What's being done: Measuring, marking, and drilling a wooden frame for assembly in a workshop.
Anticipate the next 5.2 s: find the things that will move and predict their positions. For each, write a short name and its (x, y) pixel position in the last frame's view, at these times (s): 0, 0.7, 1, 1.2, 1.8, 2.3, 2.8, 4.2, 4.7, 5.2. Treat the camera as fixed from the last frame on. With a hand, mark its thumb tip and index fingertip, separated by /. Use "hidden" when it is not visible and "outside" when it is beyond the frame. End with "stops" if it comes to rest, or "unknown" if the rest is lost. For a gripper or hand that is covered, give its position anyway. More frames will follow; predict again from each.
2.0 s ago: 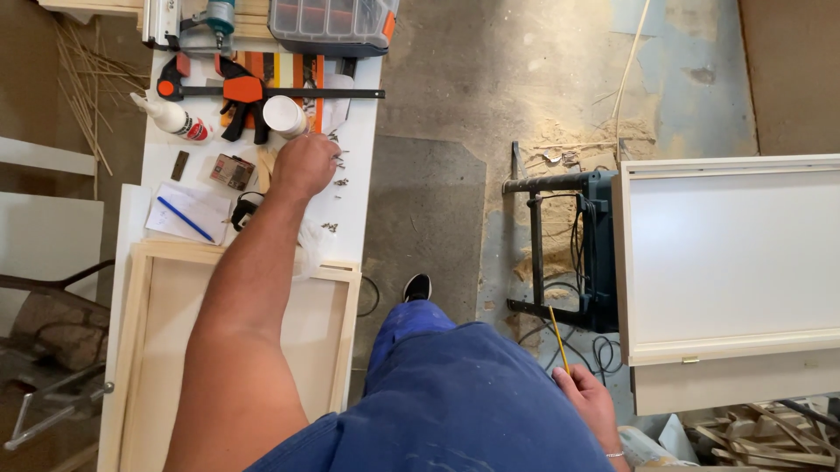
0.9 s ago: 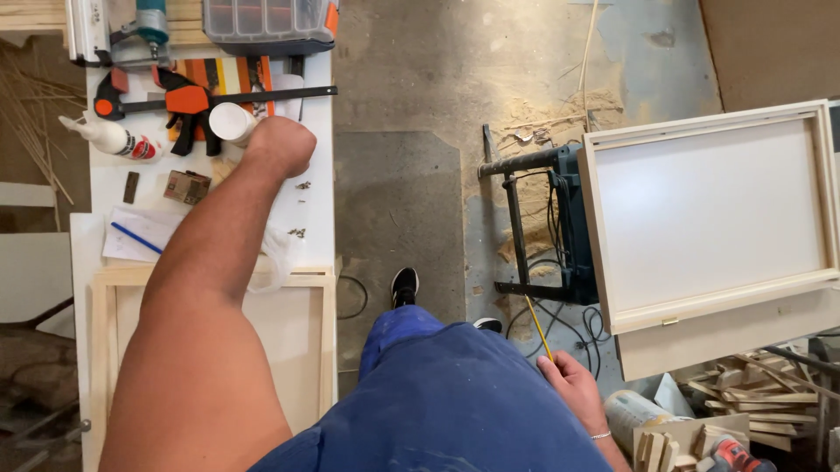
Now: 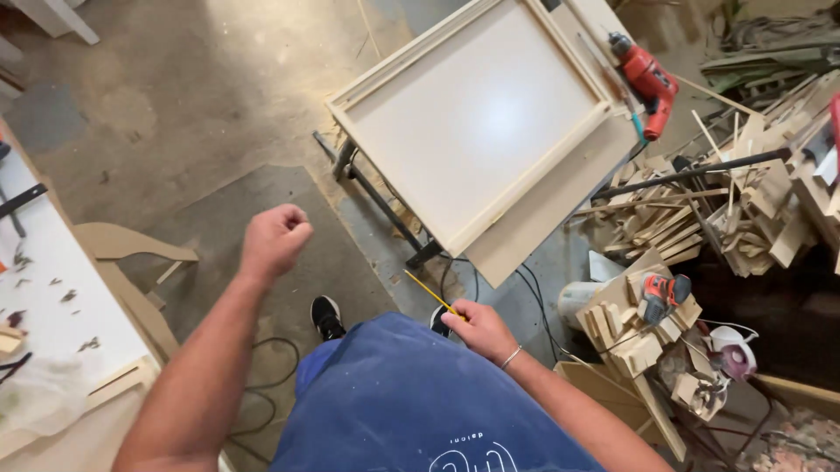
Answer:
yellow screwdriver: (441, 302) (611, 330) (608, 277) (585, 230) (612, 178) (643, 163) (617, 164) (543, 79) stops
long amber-handled screwdriver: (612, 75) (612, 75) (612, 75) (612, 75) (612, 75) (612, 75) (612, 75) (617, 59) (629, 157) (630, 189)
small screw: hidden hidden hidden (527, 204) (534, 178) (560, 192) hidden hidden hidden (559, 212)
left hand: (306, 228)/(309, 227) (481, 168)/(484, 171) (512, 193)/(511, 196) (524, 202)/(517, 198) (530, 180)/(532, 178) (551, 192)/(552, 192) (545, 202)/(551, 210) (619, 232)/(623, 237) (583, 208)/(578, 203) (555, 215)/(557, 216)
right hand: (447, 318)/(453, 324) (601, 335)/(603, 348) (601, 290)/(601, 298) (598, 251)/(585, 235) (630, 187)/(622, 175) (659, 162)/(655, 156) (636, 157)/(624, 155) (628, 67)/(630, 72) (666, 150)/(655, 137) (670, 186)/(661, 177)

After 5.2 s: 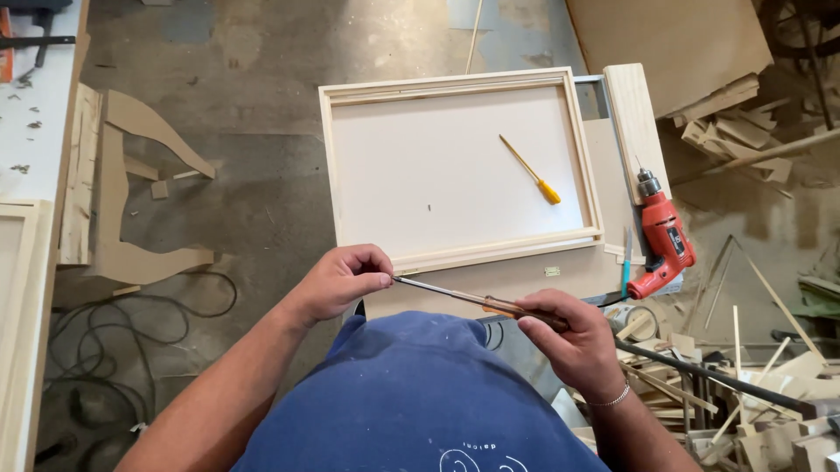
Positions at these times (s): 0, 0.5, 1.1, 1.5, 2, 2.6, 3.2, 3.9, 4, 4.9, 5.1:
long amber-handled screwdriver: (486, 302) (446, 312) (458, 310) (458, 315) (450, 312) (448, 266) (446, 264) (439, 269) (436, 267) (424, 264) (428, 267)
small screw: (395, 278) (356, 282) (367, 281) (374, 291) (398, 310) hidden hidden hidden hidden hidden hidden
left hand: (389, 279)/(389, 280) (350, 282)/(349, 285) (361, 281)/(360, 285) (366, 292)/(365, 298) (395, 312)/(396, 310) (414, 279)/(421, 269) (415, 278)/(421, 267) (413, 277)/(419, 269) (410, 278)/(414, 271) (409, 277)/(408, 279) (407, 277)/(407, 280)
right hand: (521, 321)/(518, 306) (476, 333)/(473, 317) (489, 329)/(487, 314) (485, 336)/(494, 321) (467, 315)/(478, 301) (455, 267)/(467, 259) (453, 266)/(464, 258) (446, 278)/(453, 260) (444, 278)/(453, 262) (427, 269)/(437, 253) (429, 273)/(456, 264)

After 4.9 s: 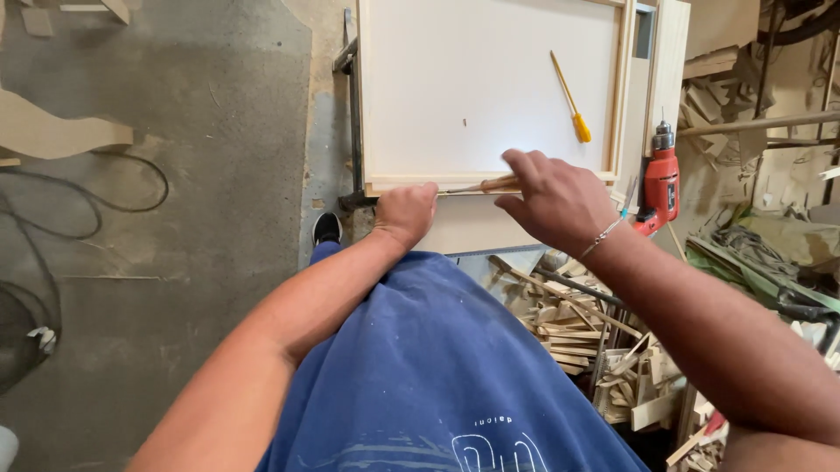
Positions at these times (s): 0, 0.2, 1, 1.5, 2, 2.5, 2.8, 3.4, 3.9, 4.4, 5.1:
right hand: (501, 195)/(515, 179) (500, 200)/(530, 193) (493, 203)/(505, 183) (492, 196)/(526, 195) (504, 200)/(516, 183) (498, 206)/(498, 183) (503, 207)/(506, 189) (499, 195)/(517, 175) (498, 193)/(522, 183) (491, 204)/(510, 190) (501, 200)/(511, 174)

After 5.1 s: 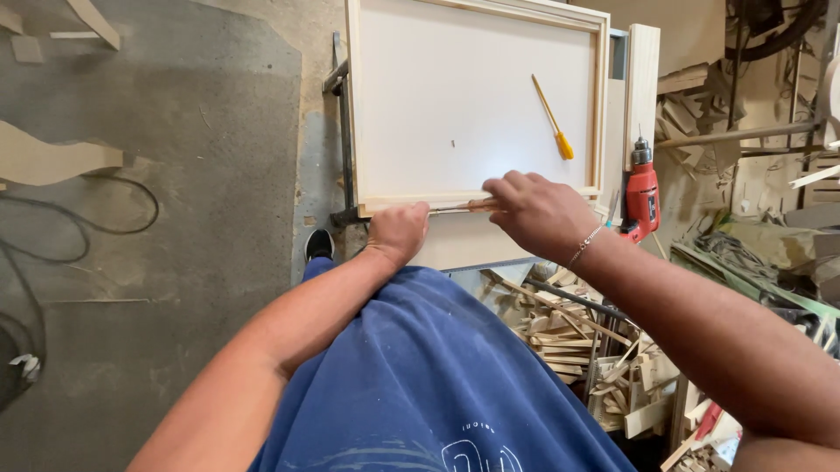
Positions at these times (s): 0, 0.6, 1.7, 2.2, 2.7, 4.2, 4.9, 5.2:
long amber-handled screwdriver: (472, 205) (473, 204) (476, 209) (472, 204) (514, 257) (538, 208) (513, 231) (514, 229)
small screw: (453, 143) (453, 143) (453, 143) (453, 143) (453, 143) (473, 151) (444, 172) (436, 181)
left hand: (423, 216)/(421, 218) (424, 217)/(423, 219) (424, 219)/(424, 222) (422, 219)/(425, 223) (432, 217)/(431, 212) (462, 144)/(464, 140) (438, 166)/(441, 162) (430, 179)/(434, 174)
right hand: (490, 218)/(498, 193) (481, 204)/(494, 198) (481, 214)/(481, 203) (480, 207)/(477, 202) (525, 278)/(521, 256) (550, 241)/(551, 213) (526, 261)/(525, 233) (531, 258)/(538, 234)

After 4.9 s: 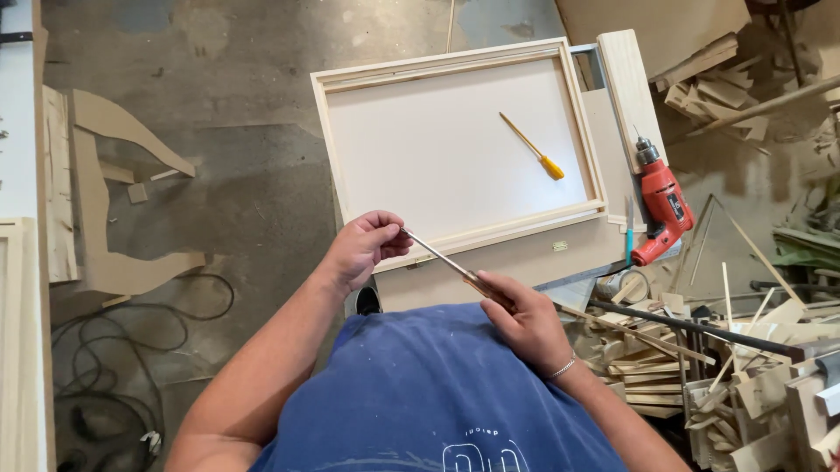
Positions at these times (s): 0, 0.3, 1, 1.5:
small screw: (404, 231) (401, 240) (412, 238) (418, 245)
left hand: (397, 227)/(401, 222) (395, 240)/(399, 234) (403, 319)/(411, 321) (395, 332)/(402, 337)
right hand: (486, 300)/(479, 274) (490, 297)/(492, 273) (497, 283)/(501, 264) (499, 285)/(506, 276)

